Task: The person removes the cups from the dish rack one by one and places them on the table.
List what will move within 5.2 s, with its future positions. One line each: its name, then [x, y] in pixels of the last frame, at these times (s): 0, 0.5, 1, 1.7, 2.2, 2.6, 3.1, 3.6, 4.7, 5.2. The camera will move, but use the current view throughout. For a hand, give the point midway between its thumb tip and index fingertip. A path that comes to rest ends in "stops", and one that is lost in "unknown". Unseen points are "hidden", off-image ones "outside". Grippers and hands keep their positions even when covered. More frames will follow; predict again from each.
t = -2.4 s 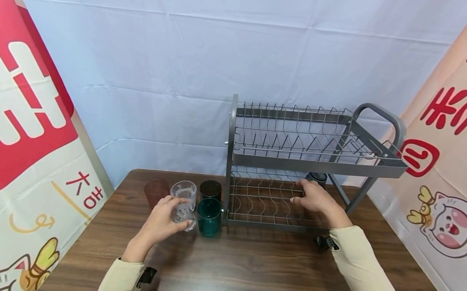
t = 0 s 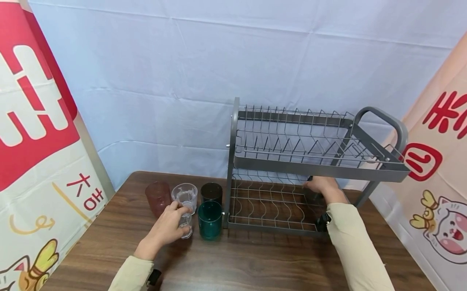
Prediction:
smoky gray glass cup: [313, 188] [313, 189] [313, 190] [309, 185] [305, 187] [304, 191] [302, 195] [300, 198] [287, 207] [281, 210]
left hand: [196, 219] [198, 219] [199, 219] [197, 214] [195, 215] [197, 219] [200, 221] [204, 221] [217, 223] [220, 223]

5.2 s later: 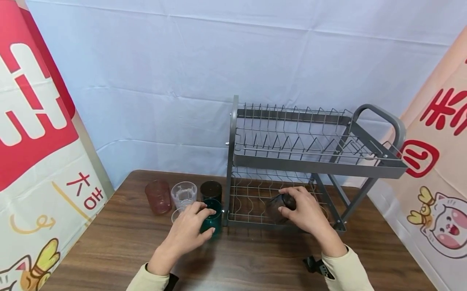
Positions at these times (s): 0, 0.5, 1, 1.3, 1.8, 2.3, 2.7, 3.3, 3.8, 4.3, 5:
smoky gray glass cup: [280, 208] [275, 209] [267, 212] [261, 214] [253, 216] [245, 220] [243, 220] [238, 225] [230, 230] [222, 233] [206, 234]
left hand: [220, 220] [223, 220] [230, 218] [232, 216] [240, 218] [244, 221] [242, 222] [240, 224] [238, 227] [231, 231] [218, 230]
right hand: [285, 200] [282, 201] [278, 205] [275, 207] [268, 210] [262, 212] [259, 213] [258, 214] [254, 220] [251, 223] [244, 225]

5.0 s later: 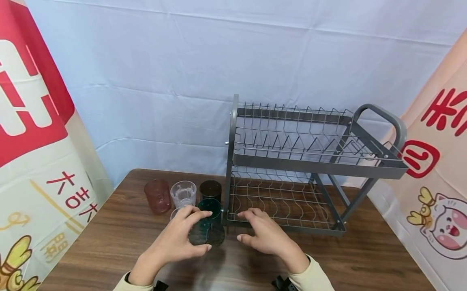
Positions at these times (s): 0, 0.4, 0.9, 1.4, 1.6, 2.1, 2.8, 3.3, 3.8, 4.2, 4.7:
smoky gray glass cup: [206, 234] [197, 234] [185, 236] [174, 237] [170, 238] [162, 235] [159, 221] [159, 217] [159, 219] stops
left hand: [217, 230] [208, 231] [196, 233] [186, 233] [182, 233] [174, 230] [169, 215] [168, 212] stops
right hand: [243, 225] [238, 226] [230, 227] [225, 228] [225, 228] [220, 227] [215, 223] [210, 222] [207, 222] stops

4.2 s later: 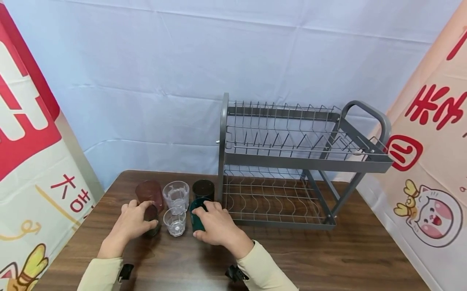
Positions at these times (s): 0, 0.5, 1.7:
left hand: [160, 212] [161, 211] [173, 230]
right hand: [199, 222] [201, 224] [231, 232]

